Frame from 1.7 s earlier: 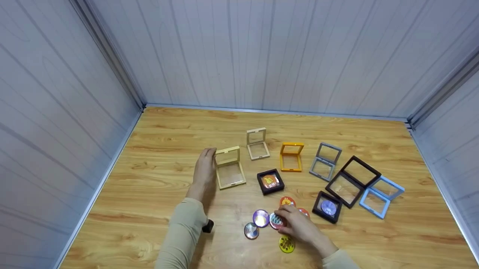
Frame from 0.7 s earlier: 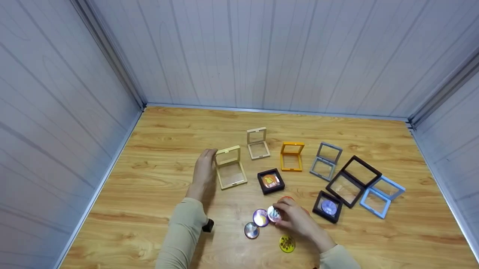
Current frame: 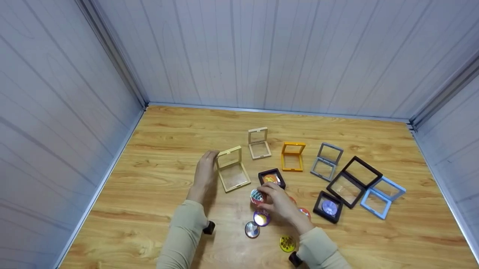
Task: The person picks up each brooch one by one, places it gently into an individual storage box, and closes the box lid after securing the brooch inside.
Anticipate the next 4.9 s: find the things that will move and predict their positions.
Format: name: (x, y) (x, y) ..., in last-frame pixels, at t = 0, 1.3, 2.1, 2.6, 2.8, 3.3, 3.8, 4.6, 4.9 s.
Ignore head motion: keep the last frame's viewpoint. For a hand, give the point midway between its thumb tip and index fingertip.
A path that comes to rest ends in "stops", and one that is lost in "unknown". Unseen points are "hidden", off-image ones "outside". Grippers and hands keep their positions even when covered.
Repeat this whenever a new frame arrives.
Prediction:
red and teal brooch: (257, 197) (240, 181) (235, 178) stops
left hand: (216, 152) (217, 155) (216, 155) (216, 155) (216, 155) (217, 156) (217, 157) (219, 163) (220, 166)
right hand: (255, 195) (237, 180) (231, 177) (230, 176) (230, 177) (231, 177) (239, 166) (244, 180) (246, 178)

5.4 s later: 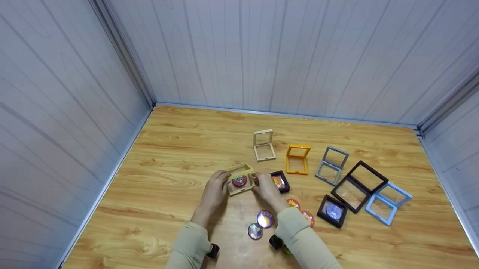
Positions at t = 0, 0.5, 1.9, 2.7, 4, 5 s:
left hand: (228, 176) (230, 182) (231, 187) (234, 189) (246, 146) (254, 132)
right hand: (251, 180) (251, 183) (251, 182) (256, 193) (262, 215) (261, 216)

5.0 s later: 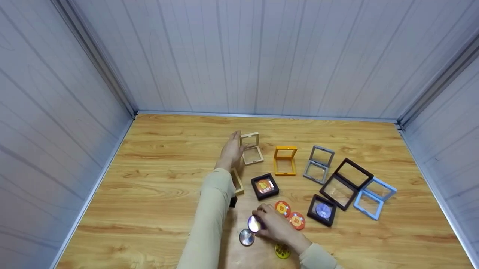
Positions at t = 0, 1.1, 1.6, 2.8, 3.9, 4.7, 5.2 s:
small beige display box: (251, 149) (252, 151) (253, 153) (247, 170) (242, 202) stops
purple and yellow brooch: (254, 223) (255, 224) (255, 223) (262, 216) (252, 215) (246, 209) (246, 208)
left hand: (240, 136) (244, 142) (243, 144) (235, 159) (229, 191) stops
right hand: (251, 221) (251, 223) (252, 223) (258, 213) (249, 213) (242, 206) (241, 206)

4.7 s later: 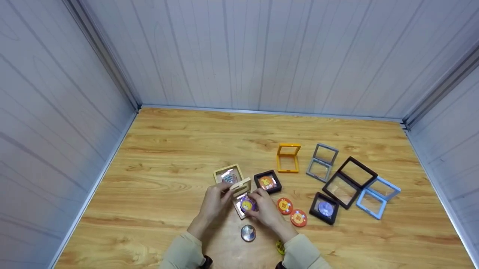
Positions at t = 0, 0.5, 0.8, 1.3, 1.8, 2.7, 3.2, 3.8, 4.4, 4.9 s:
left hand: (232, 187) (232, 187) (232, 187) (232, 188) (232, 189) (235, 196) (239, 207) (240, 213) (238, 212) (240, 208)
right hand: (244, 202) (243, 201) (243, 202) (242, 202) (246, 203) (253, 205) (252, 206) (252, 205) (252, 205) (257, 204)

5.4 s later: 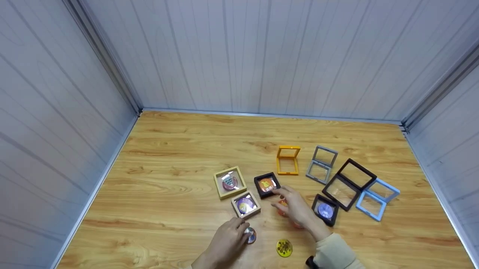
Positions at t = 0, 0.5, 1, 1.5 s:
left hand: (247, 228) (251, 237) stops
right hand: (270, 196) (286, 173) (294, 150) (295, 143)

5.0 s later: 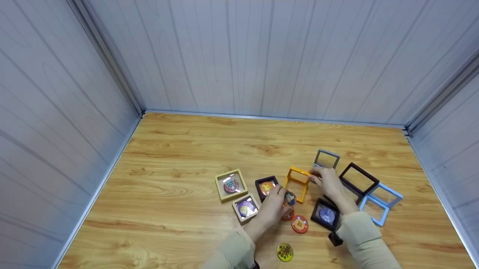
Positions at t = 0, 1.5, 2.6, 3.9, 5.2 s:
silvery blue brooch: (289, 199) (297, 194) stops
right hand: (305, 174) (306, 177) (306, 177) (307, 179) (299, 197)

